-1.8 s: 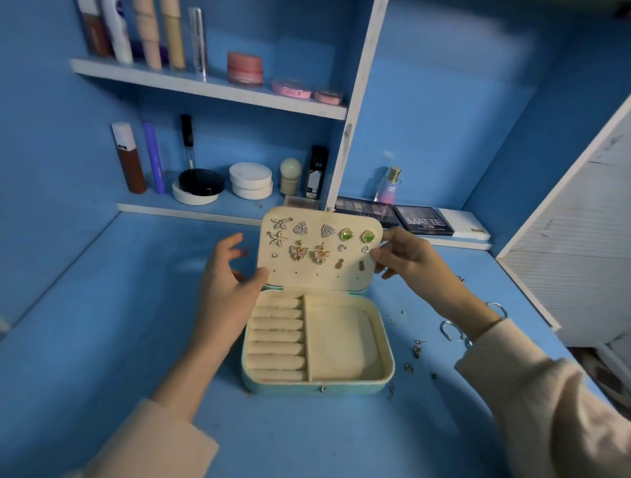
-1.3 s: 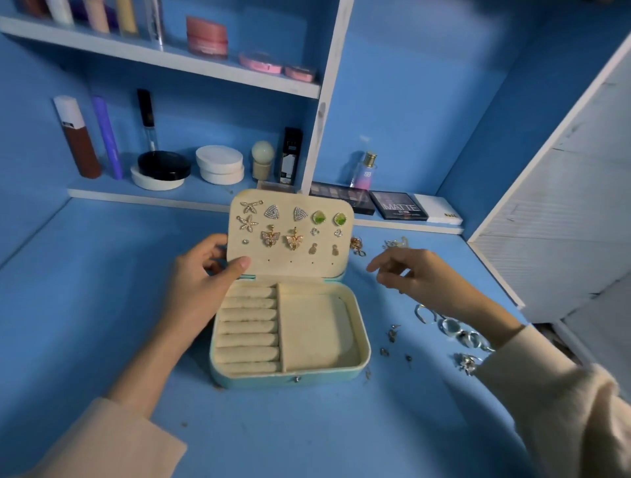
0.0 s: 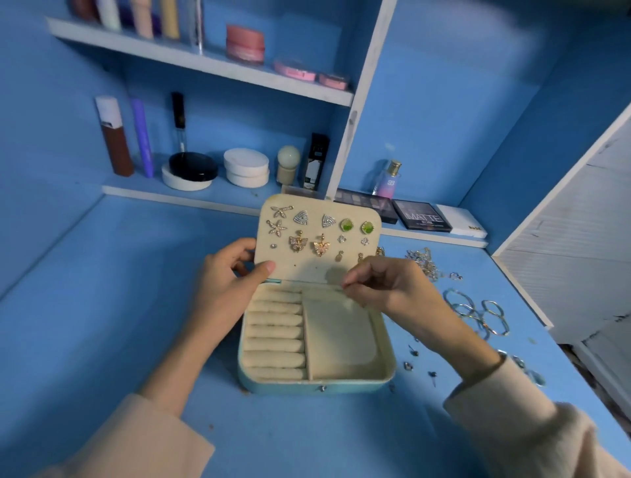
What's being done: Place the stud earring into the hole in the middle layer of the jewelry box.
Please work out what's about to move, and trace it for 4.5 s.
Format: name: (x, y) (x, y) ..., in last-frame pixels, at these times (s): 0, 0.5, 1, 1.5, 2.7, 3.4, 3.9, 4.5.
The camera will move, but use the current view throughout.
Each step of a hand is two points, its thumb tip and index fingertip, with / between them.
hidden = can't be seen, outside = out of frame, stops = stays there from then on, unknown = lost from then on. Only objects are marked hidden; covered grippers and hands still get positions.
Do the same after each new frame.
small gold stud earring: (344, 287) (273, 267) (266, 267) (269, 265) hidden hidden hidden hidden
right hand: (344, 291)/(343, 289) (283, 273)/(275, 271) (272, 266)/(268, 270) (281, 263)/(270, 260) (421, 307)/(407, 305) (420, 310)/(404, 308) (407, 307)/(400, 306) (409, 312)/(400, 306)

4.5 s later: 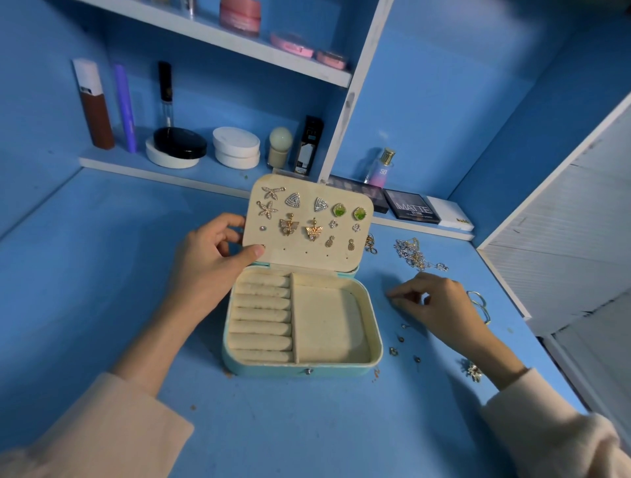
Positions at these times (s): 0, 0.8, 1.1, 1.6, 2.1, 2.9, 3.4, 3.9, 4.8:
cream earring holder panel: (308, 224) (309, 224) (309, 225) (317, 270) (313, 277) (313, 275) (312, 273) (313, 277) (318, 253)
left hand: (262, 246)/(258, 227) (263, 247)/(258, 227) (263, 247)/(258, 229) (262, 269)/(258, 251) (249, 270)/(257, 262) (252, 268)/(258, 244) (255, 263)/(256, 234) (253, 267)/(255, 232) (263, 260)/(252, 248)
right hand: (396, 300)/(388, 294) (399, 302)/(395, 302) (403, 307)/(399, 308) (346, 213)/(343, 213) (266, 253)/(263, 251) (262, 256)/(258, 256) (261, 257)/(257, 259) (265, 257)/(257, 259) (335, 223)/(324, 226)

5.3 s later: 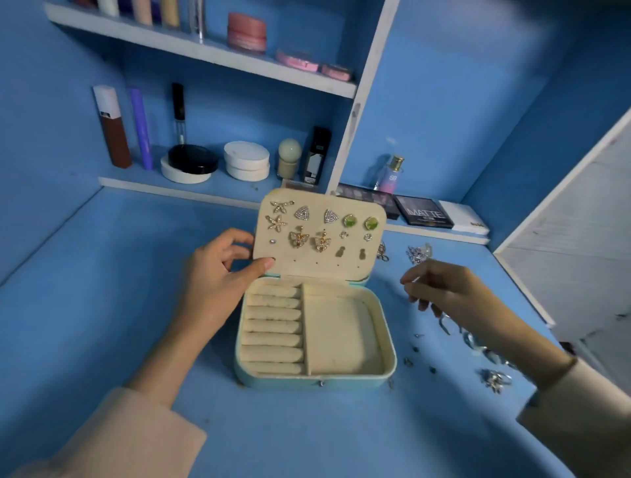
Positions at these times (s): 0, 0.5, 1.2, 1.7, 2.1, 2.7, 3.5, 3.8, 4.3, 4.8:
small gold stud earring: (407, 362) (407, 362) (398, 322) (336, 295) (296, 277) (293, 268) stops
right hand: (407, 287)/(402, 286) (417, 359)/(407, 358) (402, 321)/(395, 321) (336, 301)/(332, 291) (298, 277)/(306, 282) (298, 267)/(291, 266) (294, 258)/(304, 268) (307, 259)/(319, 275) (404, 297)/(399, 299) (398, 316)/(399, 320)

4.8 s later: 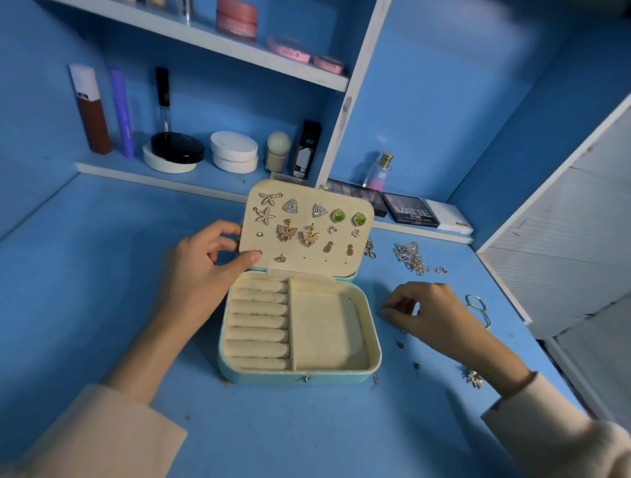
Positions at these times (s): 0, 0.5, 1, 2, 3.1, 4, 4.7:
cream earring holder panel: (307, 229) (307, 229) (306, 228) (306, 228) (311, 233) (315, 280) (315, 284)
left hand: (260, 252)/(252, 240) (261, 252)/(251, 239) (260, 252)/(251, 239) (259, 253)/(252, 240) (282, 257)/(250, 246) (266, 272)/(274, 262) (264, 269)/(273, 267)
right hand: (382, 312)/(384, 316) (388, 315)/(384, 317) (399, 320)/(389, 320) (394, 318)/(387, 317) (389, 320)/(387, 321) (292, 252)/(287, 251) (288, 263)/(281, 264)

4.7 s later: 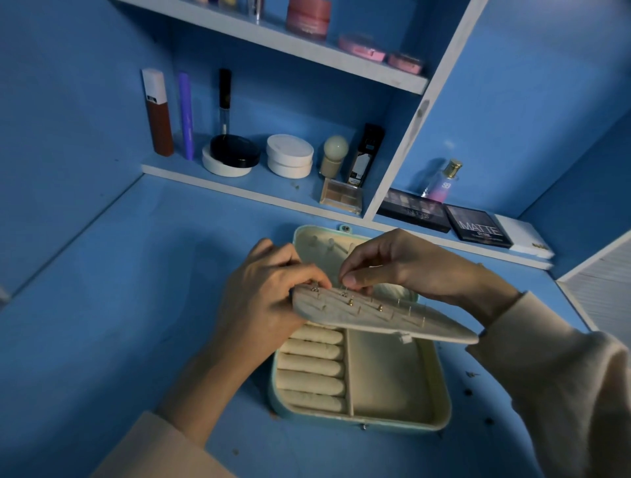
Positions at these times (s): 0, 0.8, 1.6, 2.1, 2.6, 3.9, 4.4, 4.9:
cream earring holder panel: (377, 314) (377, 315) (377, 307) (377, 298) (370, 250) stops
tiny silver stud earring: hidden hidden hidden hidden hidden (467, 360) (377, 299) (364, 285)
left hand: (321, 293)/(329, 288) (320, 290)/(330, 289) (326, 295)/(330, 288) (335, 291)/(327, 281) (329, 281)/(310, 224) (316, 276)/(310, 219) stops
right hand: (345, 285)/(338, 285) (346, 287)/(336, 288) (363, 282)/(353, 275) (426, 321)/(421, 306) (419, 285)/(414, 280) (466, 359)/(463, 362) (382, 300)/(377, 296) (370, 287)/(365, 280)

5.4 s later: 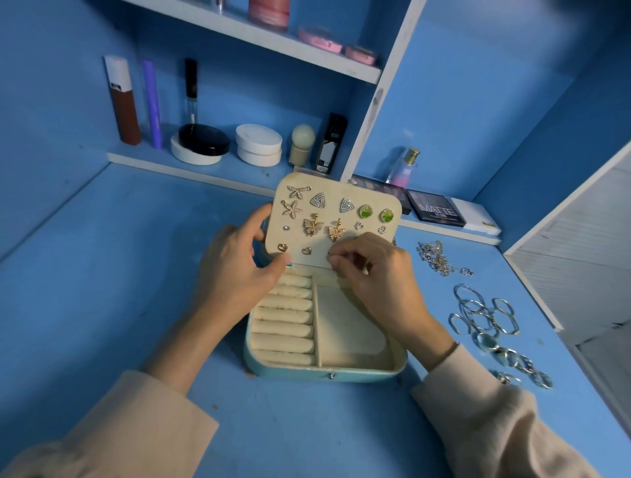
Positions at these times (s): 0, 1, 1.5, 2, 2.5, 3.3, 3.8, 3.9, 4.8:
cream earring holder panel: (332, 223) (330, 224) (329, 222) (329, 223) (329, 223) (331, 224) (329, 224) (330, 226) (349, 255)
left hand: (288, 251)/(278, 198) (287, 250)/(280, 186) (288, 250)/(282, 187) (287, 251)/(280, 187) (287, 251)/(280, 187) (289, 251)/(284, 187) (319, 268)/(320, 246) (330, 278)/(342, 258) (281, 240)/(315, 247)
right hand: (333, 258)/(329, 255) (411, 276)/(404, 275) (400, 312)/(407, 313) (411, 313)/(408, 313) (418, 314)/(413, 313) (375, 199)/(369, 201) (361, 193)/(358, 195) (360, 194)/(359, 196) (391, 259)/(385, 259)

